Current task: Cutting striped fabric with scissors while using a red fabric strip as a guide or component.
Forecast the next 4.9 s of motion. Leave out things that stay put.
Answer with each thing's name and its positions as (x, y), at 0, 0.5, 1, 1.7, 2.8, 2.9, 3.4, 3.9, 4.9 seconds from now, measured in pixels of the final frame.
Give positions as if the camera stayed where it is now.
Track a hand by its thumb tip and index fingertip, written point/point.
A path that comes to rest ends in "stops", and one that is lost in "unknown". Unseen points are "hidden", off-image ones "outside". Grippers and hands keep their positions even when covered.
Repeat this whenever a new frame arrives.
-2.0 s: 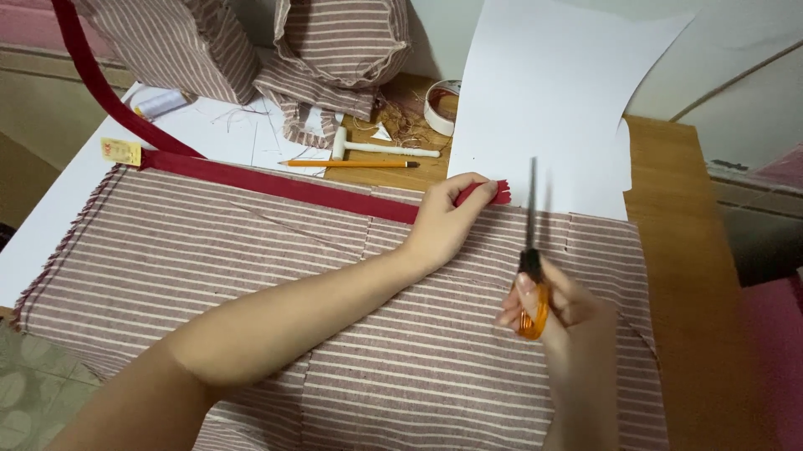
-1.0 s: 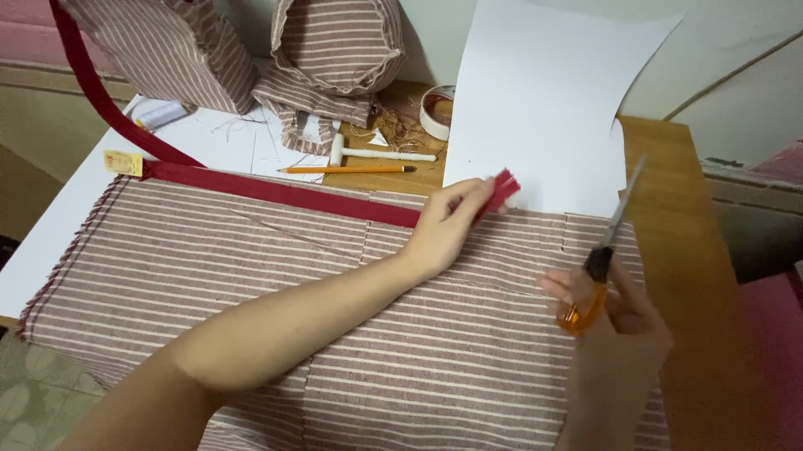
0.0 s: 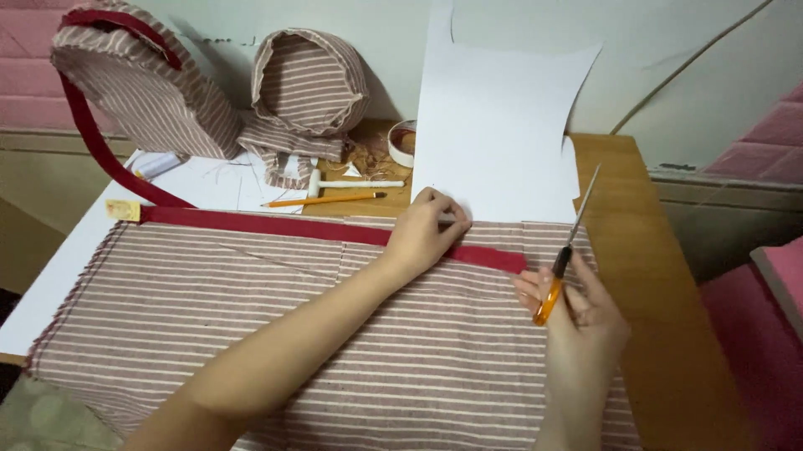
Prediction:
orange-handled scissors: (565, 254) (560, 253) (561, 251) (551, 254) (443, 263) (442, 261) (443, 260) (456, 258) (460, 224)
small piece of thread: hidden hidden hidden (435, 194) (417, 186) (415, 184) (415, 182) (413, 168) (382, 131)
left hand: (467, 225)/(462, 222) (453, 195)/(453, 203) (442, 191)/(444, 178) (435, 186)/(439, 185) (419, 168)/(422, 162) (419, 167)/(422, 162) (420, 167)/(423, 162) (410, 161)/(414, 156) (376, 127)/(384, 126)
right hand: (538, 274)/(568, 249) (537, 269)/(561, 243) (537, 269)/(564, 243) (525, 275)/(553, 246) (448, 294)/(452, 254) (447, 289)/(448, 252) (451, 287)/(448, 246) (461, 290)/(465, 247) (449, 250)/(446, 226)

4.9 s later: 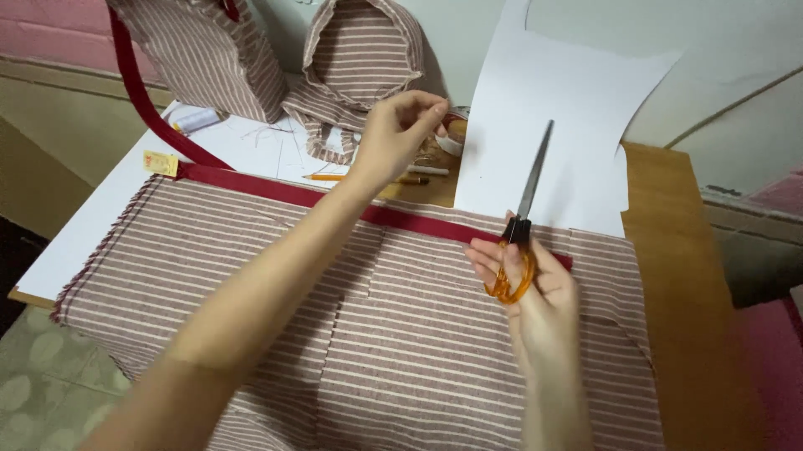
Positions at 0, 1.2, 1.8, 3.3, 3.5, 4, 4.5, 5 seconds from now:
orange-handled scissors: (519, 225) (425, 192) (425, 201) (420, 209) (422, 208) (421, 208) (420, 210) (467, 188)
small piece of thread: (447, 115) (394, 137) (389, 144) (377, 149) (377, 148) (375, 147) (374, 149) (412, 193)
left hand: (443, 110)/(449, 110) (392, 144)/(396, 139) (388, 148)/(391, 153) (378, 149)/(375, 164) (376, 151)/(377, 163) (376, 152)/(373, 167) (376, 151)/(372, 166) (405, 191)/(413, 196)
right hand: (508, 251)/(501, 224) (415, 207)/(423, 183) (413, 217)/(415, 193) (410, 226)/(408, 209) (414, 221)/(406, 220) (415, 221)/(407, 222) (412, 225)/(406, 221) (433, 199)/(460, 177)

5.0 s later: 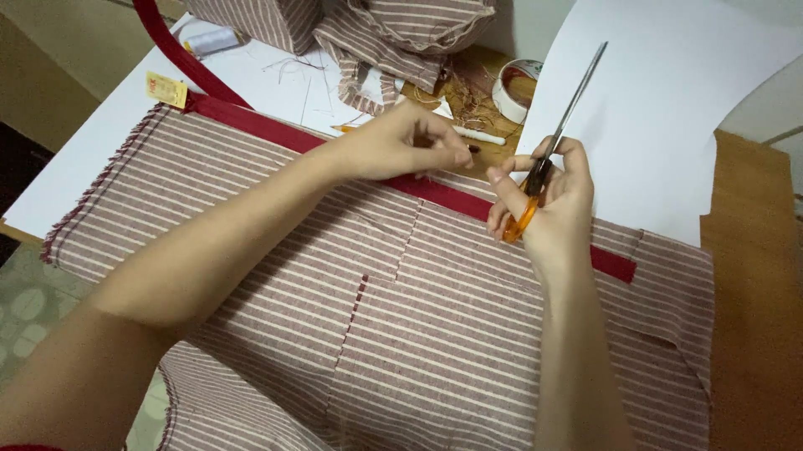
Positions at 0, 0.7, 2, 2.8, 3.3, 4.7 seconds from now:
orange-handled scissors: (542, 165) (526, 169) (526, 178) (498, 189) (497, 189) (517, 175)
small piece of thread: (469, 163) (475, 179) (462, 86) (461, 90) (460, 96) (435, 95)
left hand: (462, 160)/(470, 166) (466, 175)/(473, 185) (449, 97)/(458, 98) (443, 99)/(455, 103) (444, 104)/(454, 110) (433, 83)/(431, 101)
right hand: (496, 174)/(535, 150) (485, 181)/(526, 159) (510, 166)/(492, 186) (476, 180)/(471, 209) (472, 182)/(470, 206) (489, 181)/(497, 151)

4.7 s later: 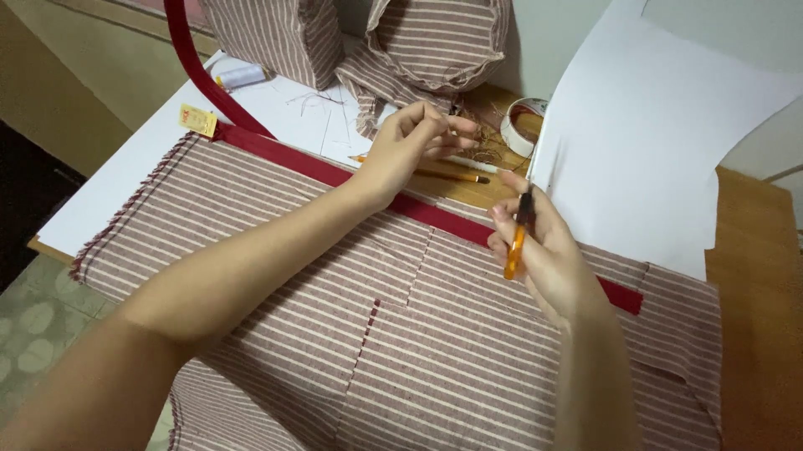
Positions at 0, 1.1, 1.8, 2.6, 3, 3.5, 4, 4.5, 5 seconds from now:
orange-handled scissors: (526, 204) (505, 209) (502, 212) (498, 212) stops
right hand: (500, 210)/(507, 181) (495, 228)/(483, 184) (489, 231)/(480, 185) (485, 224)/(476, 182) (483, 229)/(476, 187) (482, 220)/(472, 184) stops

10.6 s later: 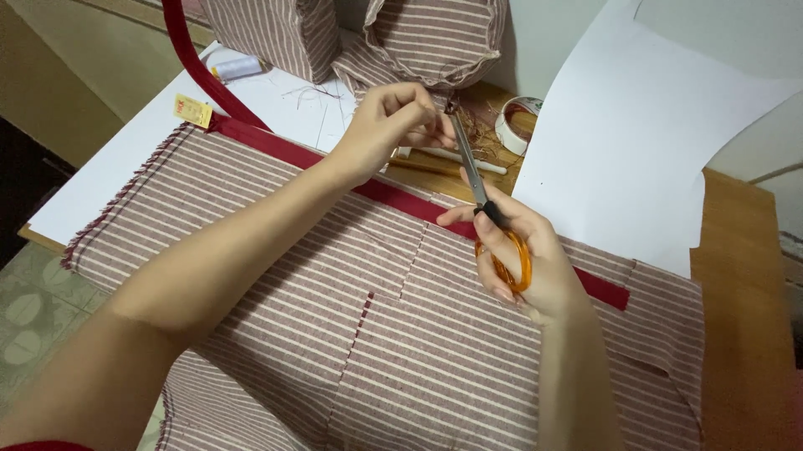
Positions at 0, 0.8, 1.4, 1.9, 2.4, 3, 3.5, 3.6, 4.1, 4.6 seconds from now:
orange-handled scissors: (486, 207) (485, 207) (484, 208) (484, 208) (484, 209) (511, 198) (506, 198) (500, 200) (498, 200) (492, 194)
small piece of thread: (439, 114) (439, 114) (441, 118) (440, 120) (440, 120) (446, 104) (453, 101) (464, 99) stops
left hand: (435, 113)/(434, 125) (437, 108)/(435, 125) (439, 116)/(443, 130) (438, 117)/(436, 133) (435, 117)/(433, 132) (443, 103)/(443, 116) (443, 105)/(447, 100) (446, 110)/(449, 102) (445, 103)/(451, 93) (441, 104)/(448, 95)
right hand: (478, 211)/(462, 177) (478, 215)/(467, 174) (476, 216)/(465, 176) (477, 217)/(471, 172) (475, 216)/(463, 173) (494, 203)/(495, 154) (483, 227)/(509, 165) (470, 223)/(505, 162) (479, 221)/(498, 158) (493, 236)/(497, 161)

